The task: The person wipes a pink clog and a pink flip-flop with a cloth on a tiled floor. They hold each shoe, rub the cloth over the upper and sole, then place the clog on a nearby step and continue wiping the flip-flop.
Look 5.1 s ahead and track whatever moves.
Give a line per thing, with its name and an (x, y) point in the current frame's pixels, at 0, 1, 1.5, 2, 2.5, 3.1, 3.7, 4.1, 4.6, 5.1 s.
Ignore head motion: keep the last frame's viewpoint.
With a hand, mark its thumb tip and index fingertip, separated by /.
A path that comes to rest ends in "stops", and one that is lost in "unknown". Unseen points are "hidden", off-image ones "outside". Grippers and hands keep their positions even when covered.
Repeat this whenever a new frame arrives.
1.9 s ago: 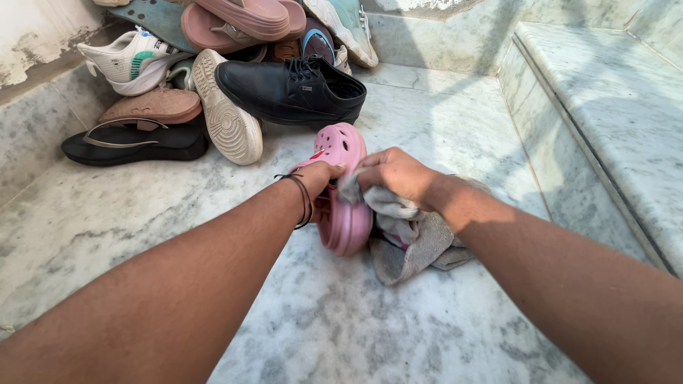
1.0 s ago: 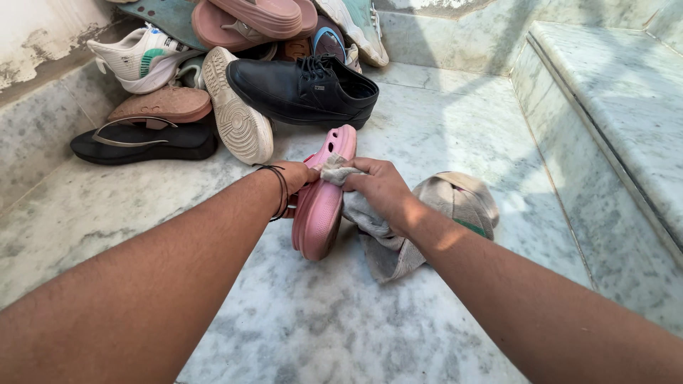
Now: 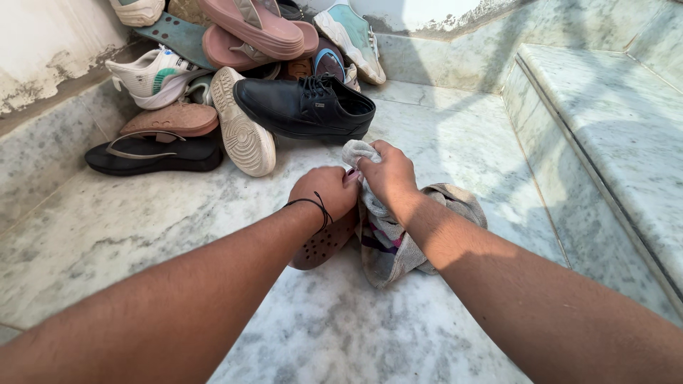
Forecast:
pink clog with cartoon charm: (332, 223) (339, 213) (336, 214) (330, 217) (335, 211) (335, 212) (332, 213) (337, 212) (344, 207) (335, 213)
grey striped cloth: (403, 228) (409, 234) (408, 236) (412, 237) (401, 234) (405, 237) (403, 236) (401, 237) (426, 256) (418, 243)
left hand: (357, 175)/(346, 185) (359, 191)/(341, 185) (358, 190)/(339, 184) (359, 187)/(338, 188) (358, 191)/(336, 183) (356, 191)/(336, 185) (354, 189)/(336, 185) (357, 189)/(338, 183) stops
right hand: (359, 160)/(364, 150) (383, 153)/(391, 142) (376, 156)/(381, 147) (352, 166)/(355, 157) (371, 149)/(370, 152) (374, 150)/(372, 154) (366, 151)/(365, 156) (387, 160)/(388, 168) (389, 191)/(397, 196) (369, 170)/(376, 164)

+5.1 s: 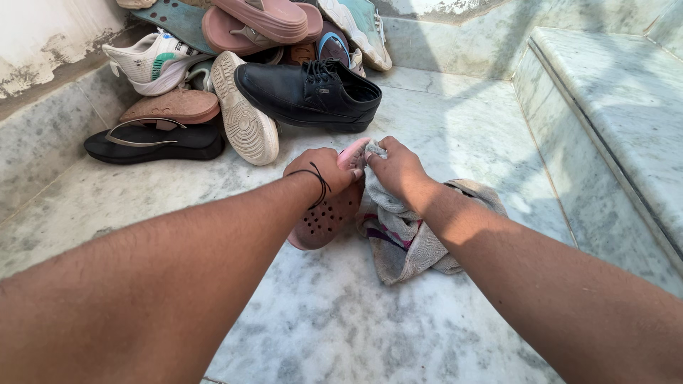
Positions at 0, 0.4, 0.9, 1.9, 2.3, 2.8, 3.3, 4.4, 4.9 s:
pink clog with cartoon charm: (335, 199) (341, 196) (325, 183) (342, 171) stops
left hand: (361, 176)/(338, 170) (362, 181)/(336, 163) (357, 162)/(341, 150) (347, 209)/(330, 153) (340, 211)/(330, 153) (345, 211)/(333, 152) (345, 212)/(331, 153) (353, 213)/(326, 160) (352, 212)/(324, 156)
right hand: (370, 157)/(377, 151) (371, 151)/(378, 149) (366, 143)/(374, 132) (356, 157)/(359, 149) (371, 157)/(380, 148) (386, 144)/(389, 131) (382, 161)/(381, 149) (371, 169)/(372, 161) (382, 156)/(387, 145)

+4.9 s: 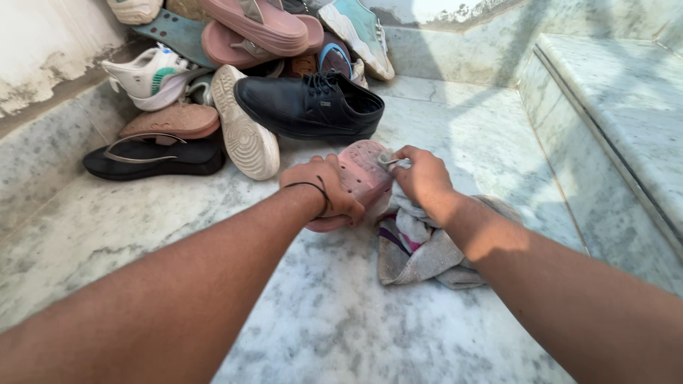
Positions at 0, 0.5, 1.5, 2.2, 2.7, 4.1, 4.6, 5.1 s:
pink clog with cartoon charm: (351, 186) (352, 182) (348, 180) (347, 168) (348, 169) (353, 162) (357, 176) (349, 201)
grey striped cloth: (427, 240) (428, 236) (410, 239) (409, 238) (407, 234) (423, 247) (417, 237) (431, 248)
left hand: (359, 223)/(330, 167) (359, 224)/(328, 169) (325, 125)/(369, 155) (287, 113)/(354, 153) (289, 109)/(347, 151) (342, 139)/(335, 156) (356, 161)/(348, 164) (356, 226)/(345, 168)
right hand: (389, 165)/(394, 153) (391, 159)/(396, 153) (355, 162)/(352, 156) (376, 157)/(371, 163) (351, 178)/(341, 177) (362, 159)/(366, 194) (377, 142)/(381, 158) (381, 167)/(378, 153)

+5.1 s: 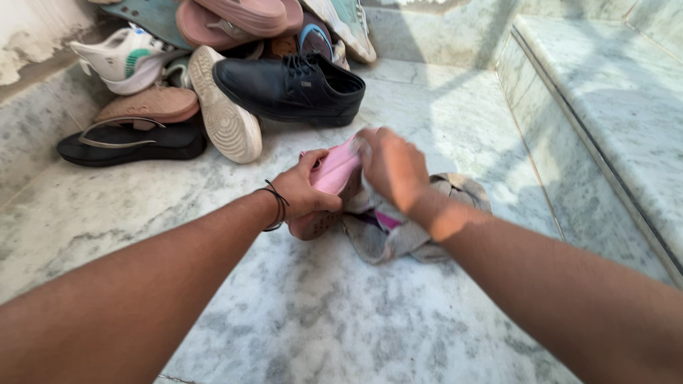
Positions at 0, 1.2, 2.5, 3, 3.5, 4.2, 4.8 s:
pink clog with cartoon charm: (330, 183) (331, 188) (357, 123) (385, 102) (376, 111) (355, 118) (362, 125)
grey striped cloth: (408, 222) (448, 218) (442, 202) stops
left hand: (337, 207)/(326, 151) (330, 220)/(314, 159) (344, 152)/(319, 96) (356, 154)/(338, 81) (343, 163)/(333, 97) (321, 156)/(312, 104) (325, 148)/(324, 134)
right hand: (360, 148)/(358, 134) (426, 204)/(421, 160) (367, 90)/(384, 89) (387, 99)/(412, 90) (369, 107)/(398, 90) (361, 118)/(379, 102) (367, 107)/(387, 100)

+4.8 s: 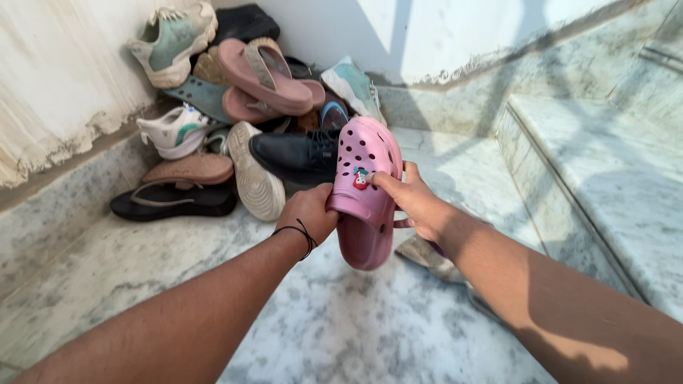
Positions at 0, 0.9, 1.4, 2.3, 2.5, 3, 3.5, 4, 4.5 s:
pink clog with cartoon charm: (366, 192) outside outside hidden hidden hidden hidden hidden hidden
left hand: (334, 212)/(333, 199) outside outside unknown
right hand: (369, 179)/(387, 170) outside outside unknown

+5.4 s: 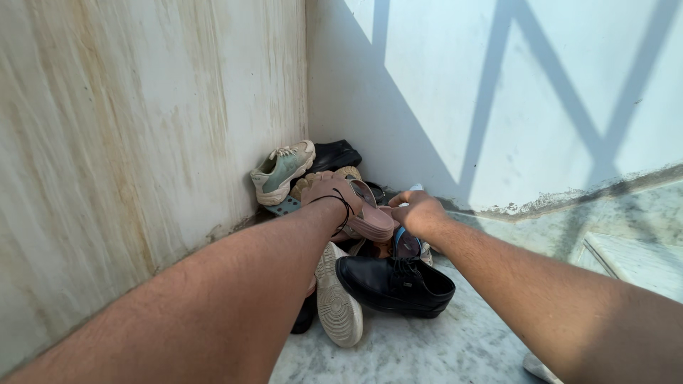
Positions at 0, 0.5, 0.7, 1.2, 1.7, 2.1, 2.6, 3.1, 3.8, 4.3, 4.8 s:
grey striped cloth: (539, 369) (539, 369) (539, 369) (539, 369) (539, 369) (539, 369) (539, 369) (539, 369) (506, 374) outside outside
pink flip-flop with grey straps: (354, 210) (354, 210) (314, 153) (332, 158) (394, 139) (398, 154) (419, 231) (446, 310) (441, 362) (439, 357) (444, 361)
left hand: (353, 199)/(337, 181) (353, 199)/(350, 198) (351, 192)/(351, 190) (349, 184)/(342, 187) (353, 163)/(333, 171) (357, 166)/(340, 176) (386, 213)/(370, 227) (398, 302)/(387, 291) (391, 351)/(379, 347) (397, 353)/(384, 350) (411, 363)/(387, 359)
right hand: (388, 215)/(395, 210) (376, 185)/(377, 196) (372, 170)/(370, 180) (377, 180)/(372, 192) (382, 174)/(374, 182) (387, 172)/(379, 182) (412, 219)/(406, 230) (427, 314)/(421, 322) (451, 364)/(436, 347) (432, 283)/(421, 291) (422, 351)/(409, 332)

